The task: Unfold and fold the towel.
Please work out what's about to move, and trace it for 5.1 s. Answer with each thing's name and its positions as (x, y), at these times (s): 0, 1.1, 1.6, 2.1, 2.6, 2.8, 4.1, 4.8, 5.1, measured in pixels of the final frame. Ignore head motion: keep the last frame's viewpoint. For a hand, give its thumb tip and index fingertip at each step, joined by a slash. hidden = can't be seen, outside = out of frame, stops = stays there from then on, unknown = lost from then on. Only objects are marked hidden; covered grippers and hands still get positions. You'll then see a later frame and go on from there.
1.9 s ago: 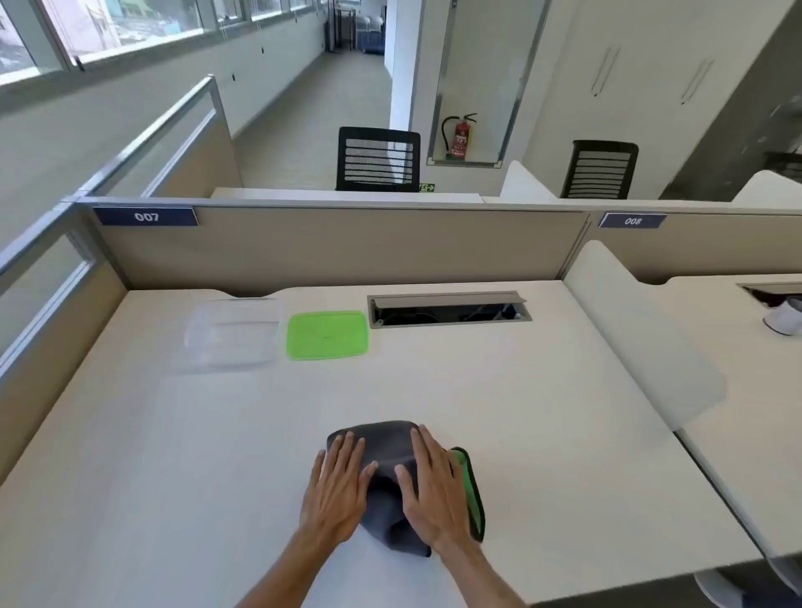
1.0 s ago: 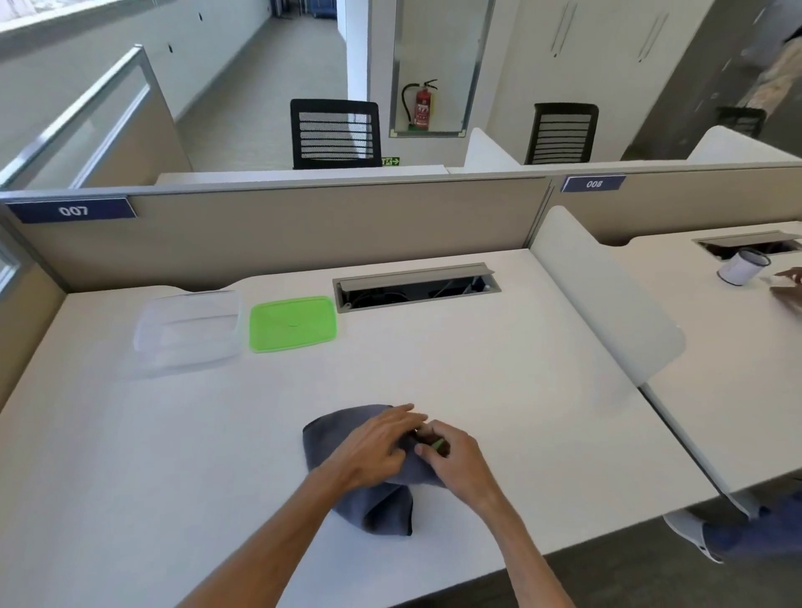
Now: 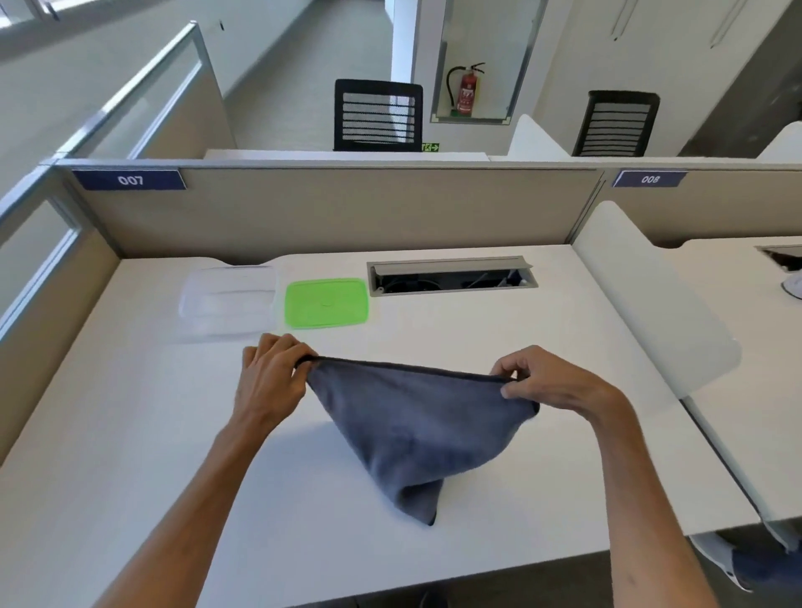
grey and green towel: (414, 426) (394, 315) (396, 426) (397, 429) (395, 401) (397, 391) (389, 373) stops
left hand: (305, 364)/(314, 363) (275, 317)/(282, 314) (295, 547)/(306, 521) (313, 545)/(337, 509) (322, 447)/(331, 431) (326, 400)/(331, 396) (325, 341)/(324, 341) (342, 367)/(336, 350) (339, 385)/(333, 359)
right hand: (505, 393)/(493, 397) (504, 315)/(497, 308) (492, 493)/(482, 491) (484, 524)/(464, 495) (485, 431)/(476, 422) (481, 391)/(473, 385) (459, 341)/(453, 338) (446, 377)/(443, 365) (450, 384)/(456, 362)

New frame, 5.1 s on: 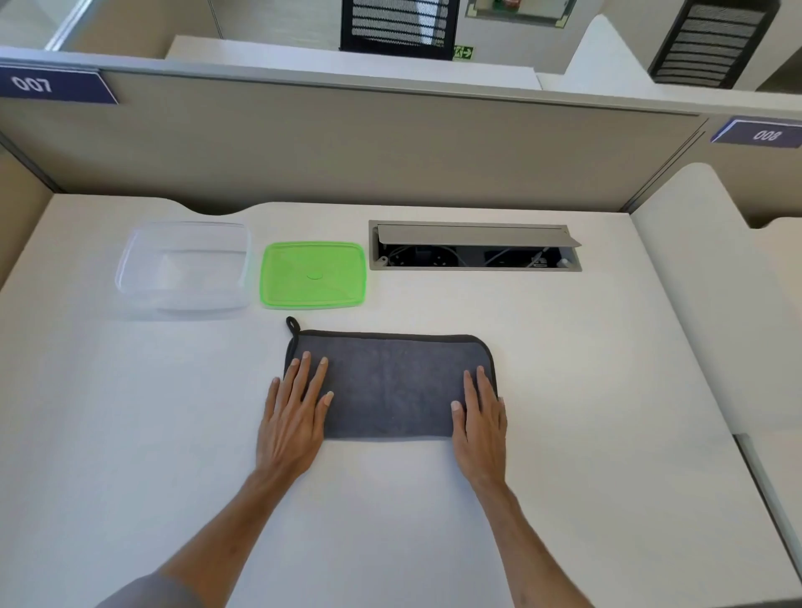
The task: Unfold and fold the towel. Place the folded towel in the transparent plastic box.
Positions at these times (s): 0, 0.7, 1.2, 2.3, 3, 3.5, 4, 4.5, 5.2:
grey and green towel: (391, 385) (391, 388) (375, 389) (333, 382) (336, 384) (329, 390) (332, 391) (309, 404) (185, 284)
left hand: (322, 395)/(317, 360) (349, 400)/(347, 365) (365, 387)/(370, 363) (301, 372)/(287, 335) (335, 357)/(337, 320) (352, 363)/(352, 336) (332, 350)/(322, 333) (274, 372)/(278, 366) (105, 228)/(152, 247)
right hand: (462, 403)/(472, 374) (482, 407)/(494, 419) (446, 376)/(457, 379) (349, 409)/(361, 372) (371, 412)/(393, 384) (358, 423)/(373, 443) (358, 417)/(370, 404) (358, 377)/(363, 376) (249, 273)/(252, 269)

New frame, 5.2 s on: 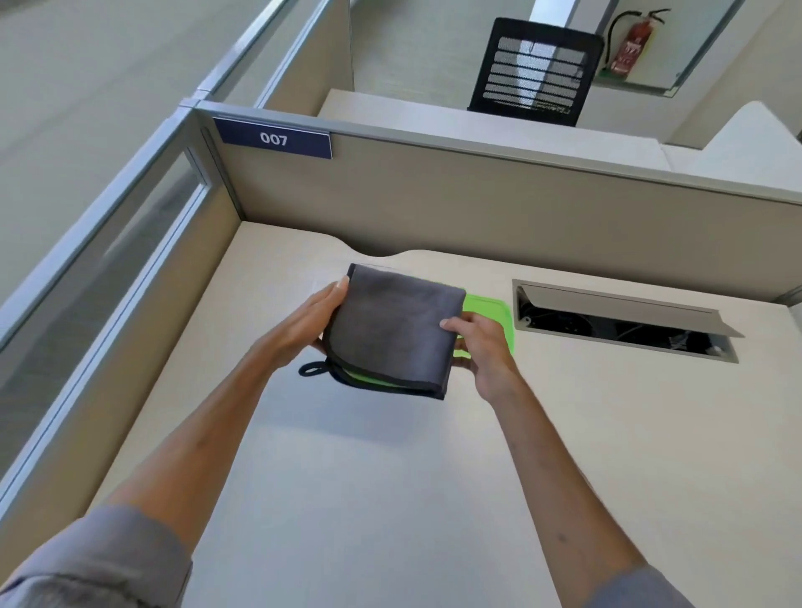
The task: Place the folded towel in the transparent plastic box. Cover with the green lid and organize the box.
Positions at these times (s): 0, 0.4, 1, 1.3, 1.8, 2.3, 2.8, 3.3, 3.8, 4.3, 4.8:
grey and green towel: (392, 331) (361, 271) (350, 267) (348, 278) (354, 299) stops
green plastic lid: (482, 320) (482, 320) (482, 320) (482, 320) (482, 320) (482, 320) (482, 320) (482, 320) (459, 334) (469, 390) (402, 357)
left hand: (346, 275)/(364, 292) (327, 258)/(330, 247) (324, 260)/(320, 240) (328, 278)/(321, 268) (319, 308)/(312, 295) (340, 277)/(344, 267) (334, 288)/(337, 274) (328, 294)/(339, 275) (374, 353)/(400, 331) (414, 382)/(424, 358) (358, 335)/(363, 328)
right hand: (442, 327)/(443, 323) (409, 273)/(414, 271) (400, 268)/(406, 272) (398, 280)/(404, 284) (403, 320)/(418, 296) (388, 293)/(388, 285) (400, 307)/(389, 293) (453, 353)/(444, 330) (464, 376)/(454, 366) (468, 391)/(453, 377) (452, 329)/(458, 305)

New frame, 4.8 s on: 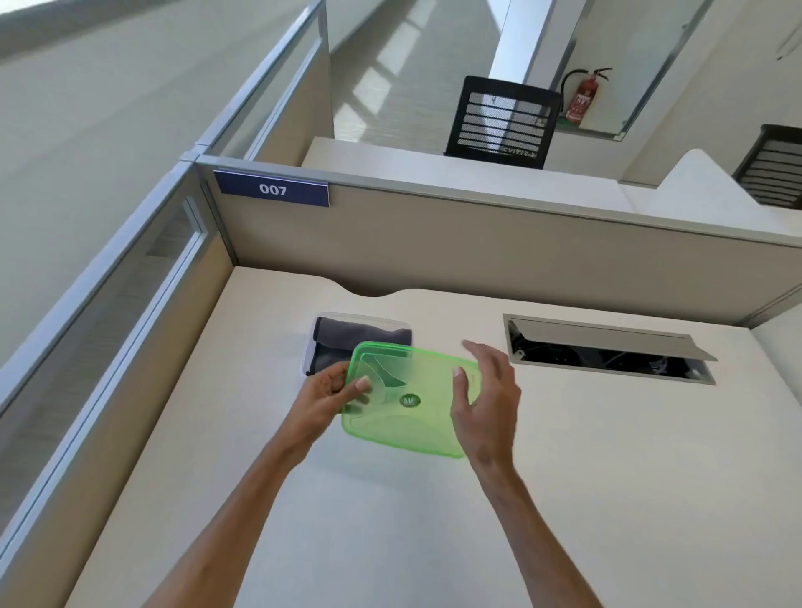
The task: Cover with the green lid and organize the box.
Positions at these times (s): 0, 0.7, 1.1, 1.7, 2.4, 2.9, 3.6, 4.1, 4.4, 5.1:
green plastic lid: (411, 400) (356, 346) (357, 344) (360, 343) (361, 343) (364, 345) (364, 345) (364, 349) (365, 350) (372, 355)
left hand: (368, 380)/(371, 372) (313, 330)/(305, 320) (314, 329)/(304, 320) (314, 336)/(311, 333) (310, 314)/(311, 321) (326, 314)/(323, 313) (310, 349)/(300, 353) (314, 362)/(311, 360) stops
right hand: (462, 371)/(466, 346) (407, 330)/(412, 328) (406, 329)/(414, 329) (408, 327)/(417, 333) (418, 320)/(415, 333) (416, 324)/(416, 334) (418, 361)/(423, 381) (410, 375)/(418, 383) (411, 379)/(416, 384) (417, 385)/(423, 391)

